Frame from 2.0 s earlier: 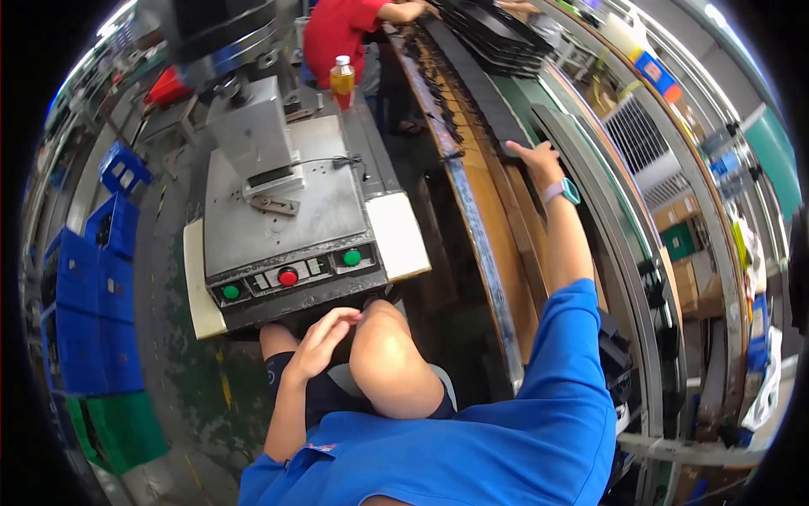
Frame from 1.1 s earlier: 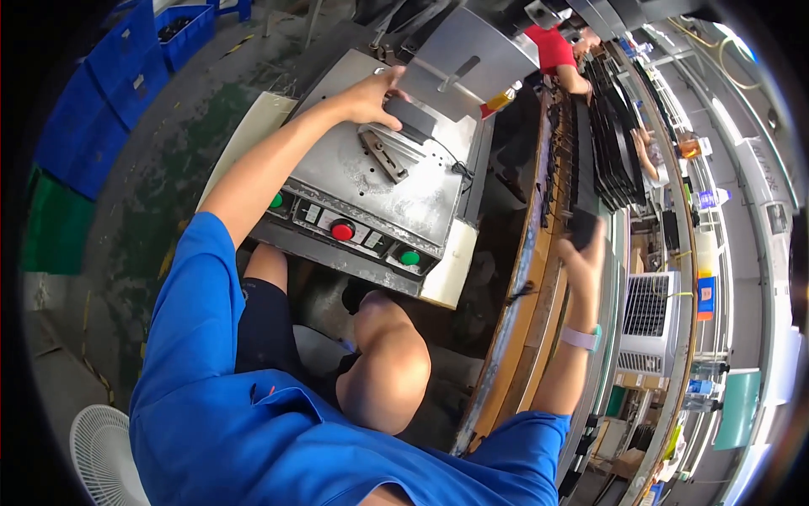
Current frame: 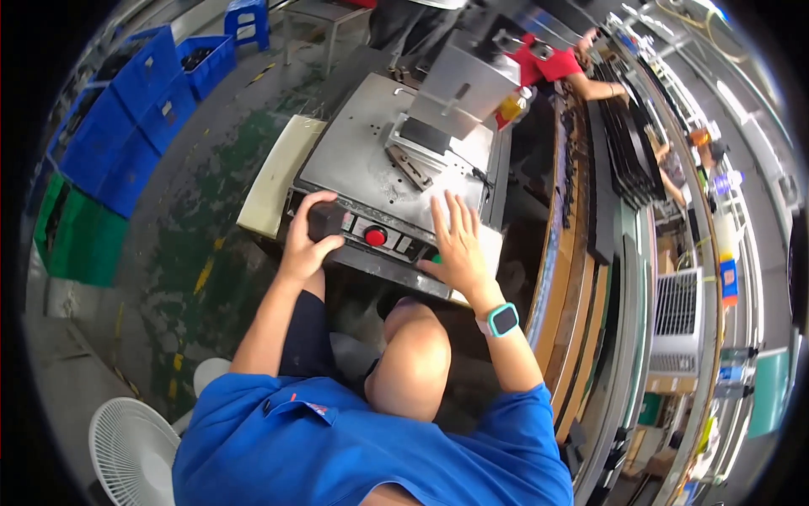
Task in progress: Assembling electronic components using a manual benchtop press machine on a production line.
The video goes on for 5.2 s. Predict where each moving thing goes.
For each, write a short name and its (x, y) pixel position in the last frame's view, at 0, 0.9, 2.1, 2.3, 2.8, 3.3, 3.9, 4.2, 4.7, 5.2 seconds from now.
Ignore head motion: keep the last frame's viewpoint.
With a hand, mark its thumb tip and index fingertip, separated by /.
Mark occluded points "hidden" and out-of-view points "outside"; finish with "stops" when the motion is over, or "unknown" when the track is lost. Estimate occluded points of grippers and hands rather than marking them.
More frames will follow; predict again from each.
black power adapter with cord: (425, 135) (425, 135) (425, 135) (425, 135) (425, 135) (426, 132) (299, 226) (322, 211) (640, 260) hidden
black power adapter with cord: (603, 253) (603, 253) (598, 230) (549, 243) (496, 261) (528, 178) (425, 136) stops
left hand: (340, 232)/(338, 196) (424, 385)/(442, 360) (432, 326)/(443, 306) (480, 270)/(494, 219) (467, 242)/(471, 208) (409, 138)/(412, 98) (315, 234)/(304, 206) (344, 227)/(336, 188) (441, 350)/(461, 314) (439, 371)/(452, 346)
right hand: (416, 263)/(433, 197) (628, 337)/(639, 345) (593, 254)/(607, 243) (555, 273)/(577, 249) (490, 288)/(490, 271) (519, 188)/(523, 177) (439, 203)/(438, 150) (421, 262)/(439, 199) (626, 270)/(642, 270) (624, 324)/(632, 335)

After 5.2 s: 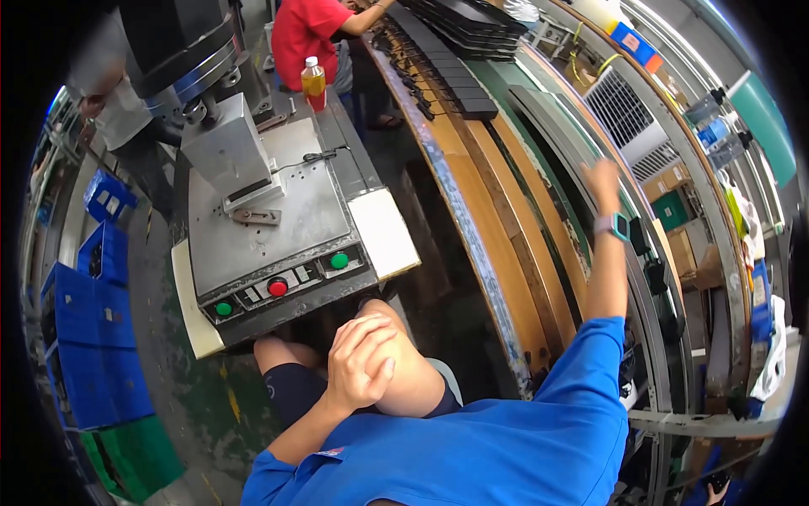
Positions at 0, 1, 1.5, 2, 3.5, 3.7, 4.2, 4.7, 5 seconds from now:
black power adapter with cord: (249, 188) (249, 188) (249, 188) (255, 177) (293, 373) (290, 372) stops
black power adapter with cord: (478, 110) (534, 163) (456, 120) (365, 193) (323, 195) (319, 195) stops
left hand: (390, 361)/(387, 332) (388, 364)/(385, 334) (381, 358)/(376, 330) (250, 200)/(233, 188) (301, 374)/(294, 350) (293, 372)/(291, 347) stops
right hand: (575, 165)/(593, 169) (522, 176)/(549, 146) (449, 145)/(459, 111) (372, 214)/(372, 178) (332, 214)/(331, 176) (329, 214)/(328, 176) stops

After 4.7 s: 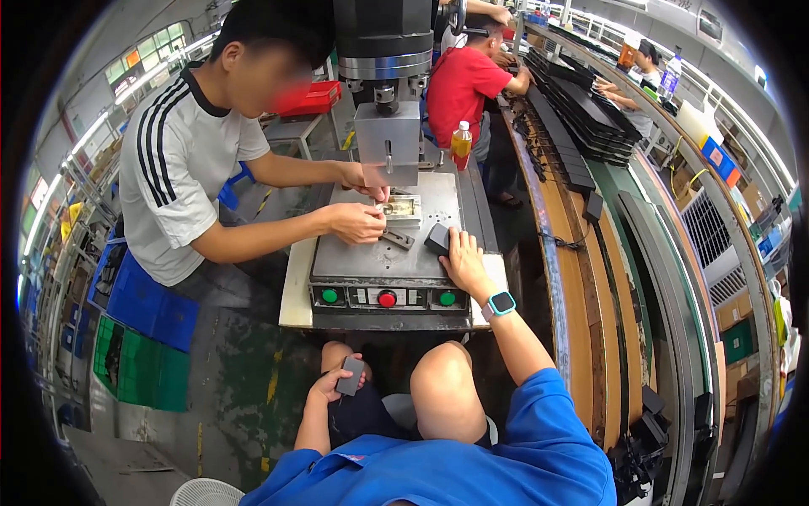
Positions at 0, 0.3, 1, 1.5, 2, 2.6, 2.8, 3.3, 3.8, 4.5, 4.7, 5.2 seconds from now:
black power adapter with cord: (350, 374) (349, 375) (350, 375) (353, 375) (352, 374) (354, 372) (354, 372) (357, 375) (356, 371) (366, 363) (355, 372) (385, 373)
black power adapter with cord: (439, 239) (438, 238) (439, 239) (441, 238) (441, 238) (440, 237) (441, 238) (441, 240) (436, 236) (473, 229) (447, 233) (451, 236)
left hand: (349, 375)/(358, 358) (348, 376)/(356, 359) (349, 375)/(357, 358) (353, 369)/(361, 357) (350, 365)/(358, 356) (352, 364)/(361, 356) (351, 362)/(360, 354) (350, 361)/(361, 354) (351, 356)/(363, 350) (363, 343)/(384, 354) (358, 360)/(375, 359) (396, 373)/(400, 355)

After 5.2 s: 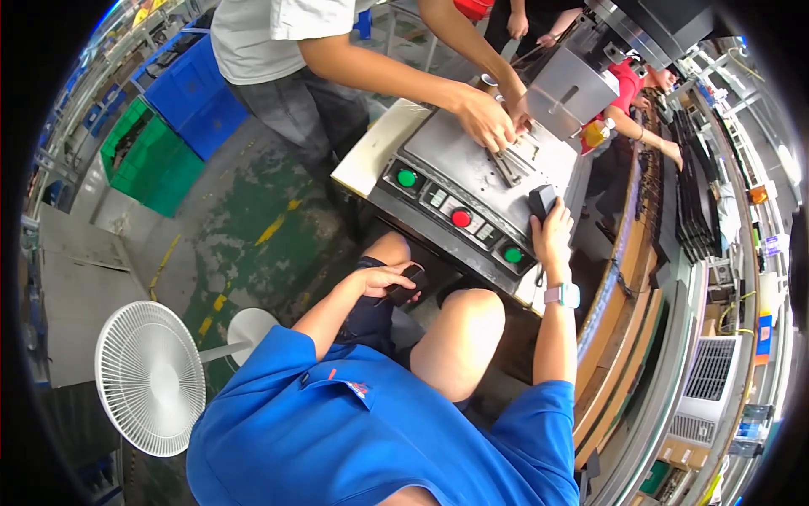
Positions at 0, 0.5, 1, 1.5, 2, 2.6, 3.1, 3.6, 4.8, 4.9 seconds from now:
black power adapter with cord: (404, 283) (411, 291) hidden hidden hidden (422, 316) (415, 308) stops
black power adapter with cord: (542, 201) (541, 194) (545, 200) (539, 196) (544, 202) (535, 193) (534, 189) (539, 189) (552, 190) (555, 187)
left hand: (411, 289)/(423, 273) (418, 300)/(428, 289) (434, 333)/(443, 305) (426, 337)/(438, 310) (426, 328)/(440, 311) (415, 328)/(423, 305) (411, 324)/(421, 302) (413, 325)/(426, 304) (410, 322)/(420, 303) (409, 324)/(419, 304)
right hand: (533, 218)/(559, 198) (530, 212)/(557, 191) (535, 215)/(561, 193) (531, 213)/(557, 192) (532, 218)/(559, 197) (526, 215)/(552, 193) (524, 210)/(552, 190) (527, 209)/(557, 194) (541, 200)/(565, 185) (543, 197)/(566, 183)

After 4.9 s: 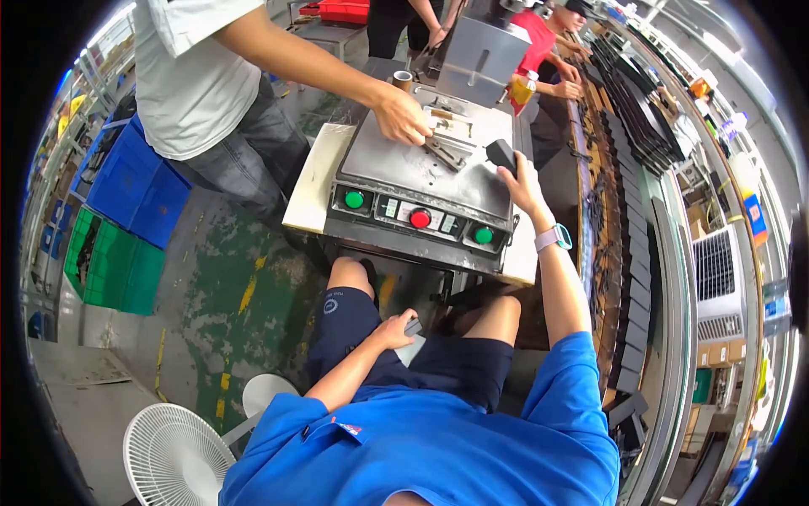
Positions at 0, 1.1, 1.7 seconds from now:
black power adapter with cord: (412, 326) (419, 327) (350, 210)
black power adapter with cord: (502, 157) (441, 120) (447, 122)
left hand: (411, 339)/(414, 317) (421, 343)/(424, 319) (357, 221)/(347, 191)
right hand: (493, 171)/(511, 149) (452, 139)/(443, 110) (478, 248)/(482, 189)

